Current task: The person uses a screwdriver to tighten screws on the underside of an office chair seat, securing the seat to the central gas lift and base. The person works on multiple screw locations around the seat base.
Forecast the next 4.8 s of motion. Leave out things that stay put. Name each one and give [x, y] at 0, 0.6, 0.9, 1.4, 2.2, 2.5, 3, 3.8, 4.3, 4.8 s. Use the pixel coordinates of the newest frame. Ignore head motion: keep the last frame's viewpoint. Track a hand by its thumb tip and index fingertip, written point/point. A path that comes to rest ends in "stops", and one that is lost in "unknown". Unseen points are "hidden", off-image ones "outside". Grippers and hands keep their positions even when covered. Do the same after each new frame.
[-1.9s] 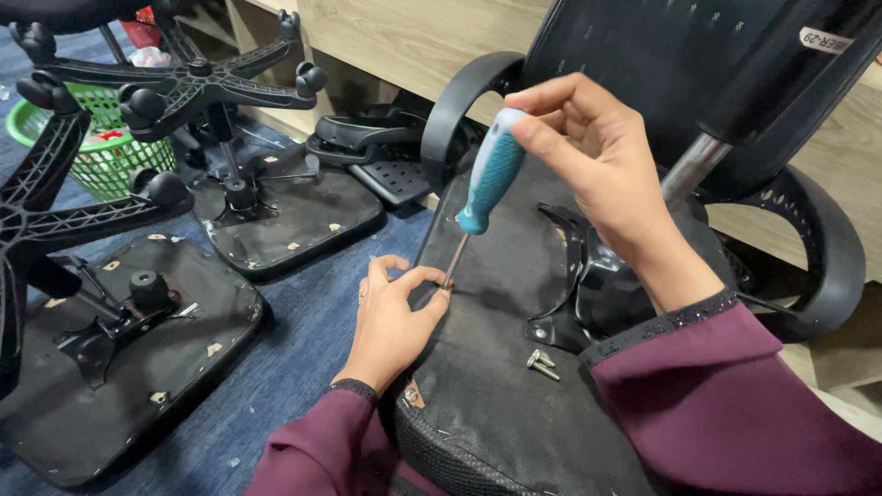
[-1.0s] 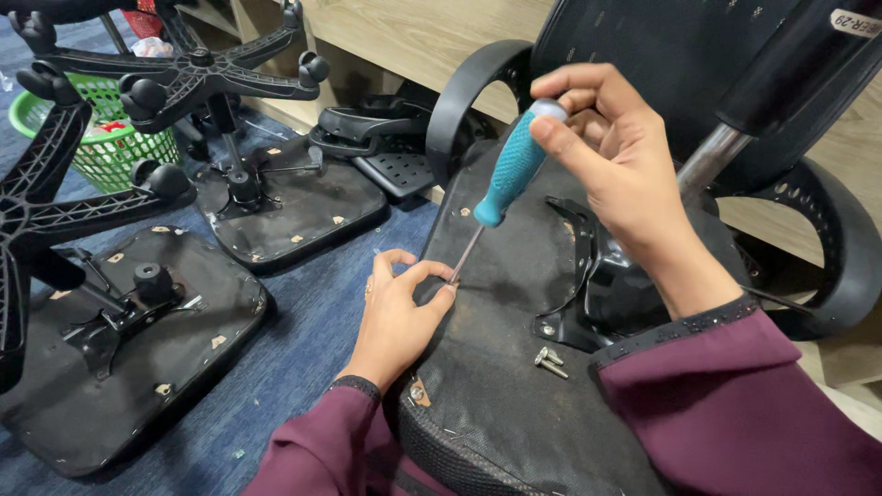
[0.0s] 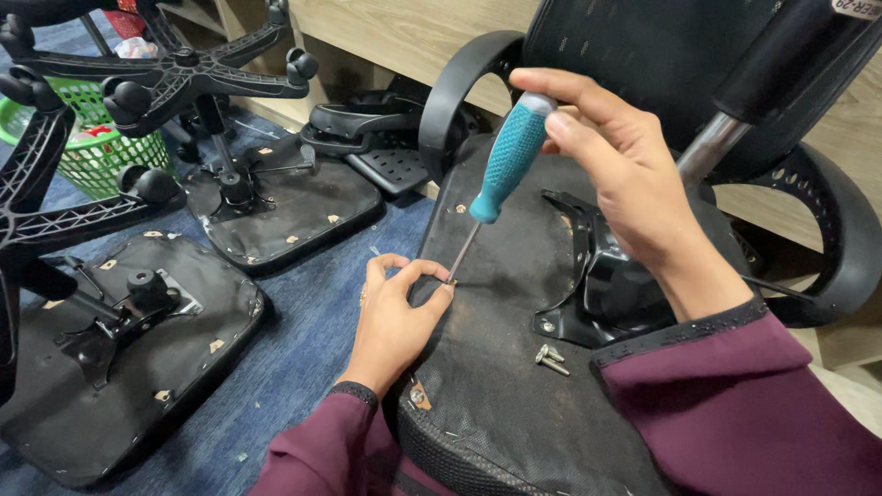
right hand: [549, 124]/[524, 87] [532, 133]/[537, 97] [540, 116]/[519, 82] [524, 132]/[526, 88] [519, 134]/[519, 89] [529, 131]/[527, 80] [524, 127]/[515, 90] [526, 134]/[515, 85] [544, 142]/[521, 96] [517, 134]/[512, 91]

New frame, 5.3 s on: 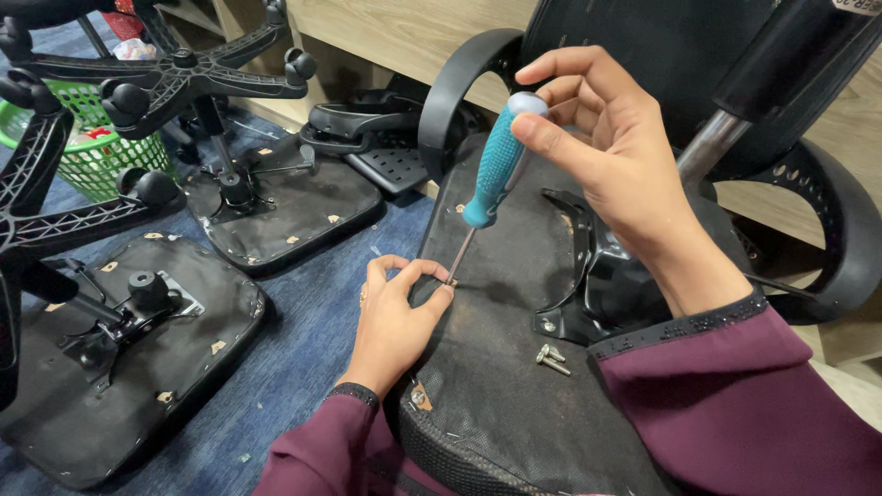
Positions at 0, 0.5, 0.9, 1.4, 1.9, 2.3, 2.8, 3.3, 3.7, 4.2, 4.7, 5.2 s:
right hand: [520, 126]/[521, 82] [516, 132]/[502, 88] [516, 133]/[507, 83] [529, 136]/[509, 91] [545, 130]/[521, 95] [538, 133]/[511, 93] [538, 131]/[516, 92] [524, 138]/[523, 86] [513, 140]/[519, 84] [518, 137]/[506, 84] [513, 135]/[496, 87] [501, 137]/[505, 85]

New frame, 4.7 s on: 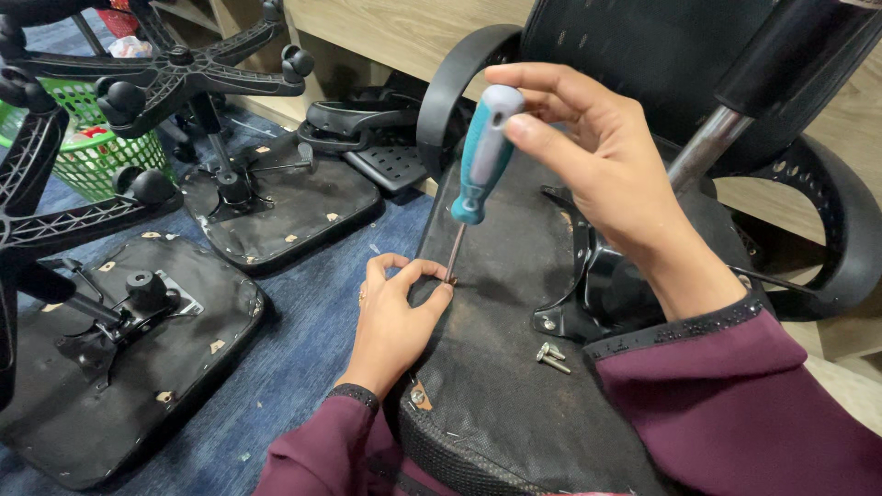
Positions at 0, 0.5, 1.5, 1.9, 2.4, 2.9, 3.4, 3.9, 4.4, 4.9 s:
teal and gray screwdriver: [475, 183] [490, 187] [480, 182] [481, 182] [491, 183] [490, 183] [493, 187] [481, 183] [501, 190] [498, 198]
right hand: [512, 133]/[495, 84] [500, 134]/[504, 83] [530, 133]/[510, 91] [535, 128]/[505, 81] [536, 116]/[504, 76] [535, 115]/[511, 75] [543, 131]/[522, 92] [507, 126]/[490, 76] [527, 132]/[516, 94] [530, 156]/[511, 96]

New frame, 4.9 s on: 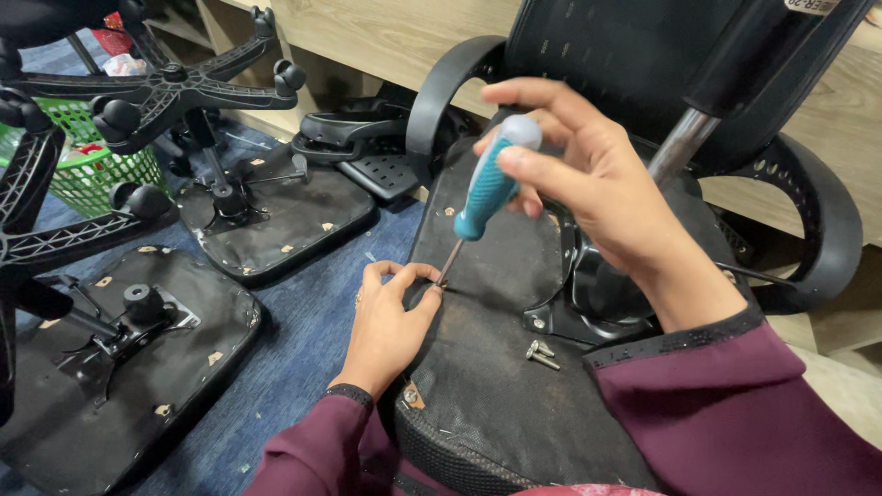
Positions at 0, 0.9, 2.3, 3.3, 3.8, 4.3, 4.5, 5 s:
teal and gray screwdriver: [480, 201] [484, 196] [481, 197] [491, 187] [495, 189] stops
right hand: [508, 160]/[488, 103] [502, 158]/[502, 104] [494, 157]/[493, 109] [520, 150]/[501, 105] [520, 162]/[498, 106] [530, 152]/[504, 105] [513, 161]/[507, 106] [516, 155]/[501, 106]

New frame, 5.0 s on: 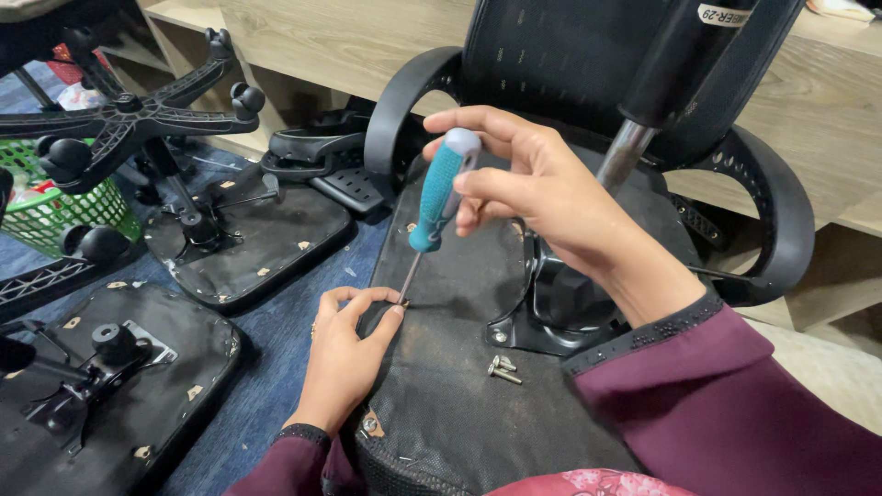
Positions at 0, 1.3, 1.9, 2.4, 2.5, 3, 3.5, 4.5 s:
right hand: [445, 178]/[428, 127] [437, 181]/[414, 126] [441, 194]/[423, 144] [439, 195]/[431, 146] [439, 197]/[423, 146] [435, 206]/[423, 165] [440, 193]/[434, 148] [434, 193]/[435, 139]

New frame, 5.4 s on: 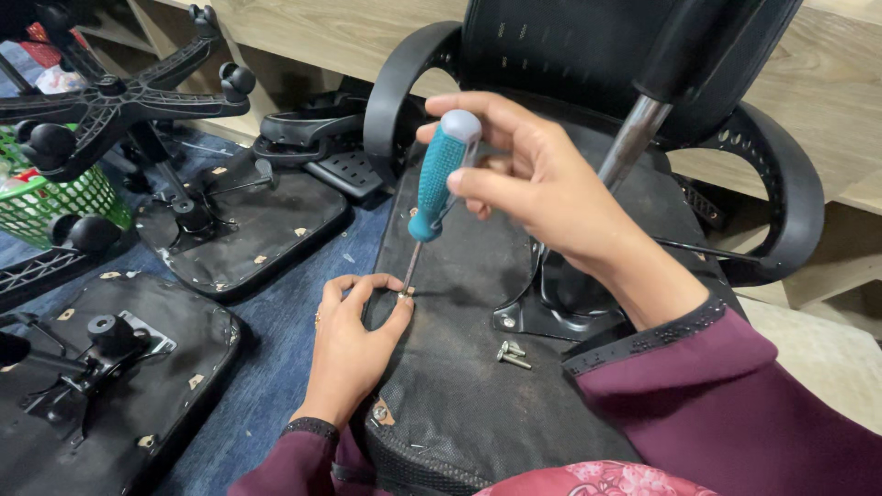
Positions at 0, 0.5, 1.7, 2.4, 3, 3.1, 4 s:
left hand: [408, 304]/[396, 287] [406, 304]/[396, 287] [403, 304]/[398, 285] [415, 210]/[417, 180] [430, 214]/[415, 171] [449, 232]/[413, 155] [429, 223]/[419, 183]
right hand: [453, 186]/[431, 114] [449, 196]/[447, 117] [435, 193]/[425, 122] [445, 172]/[426, 113] [441, 164]/[432, 111] [440, 165]/[443, 113] [439, 185]/[428, 126]

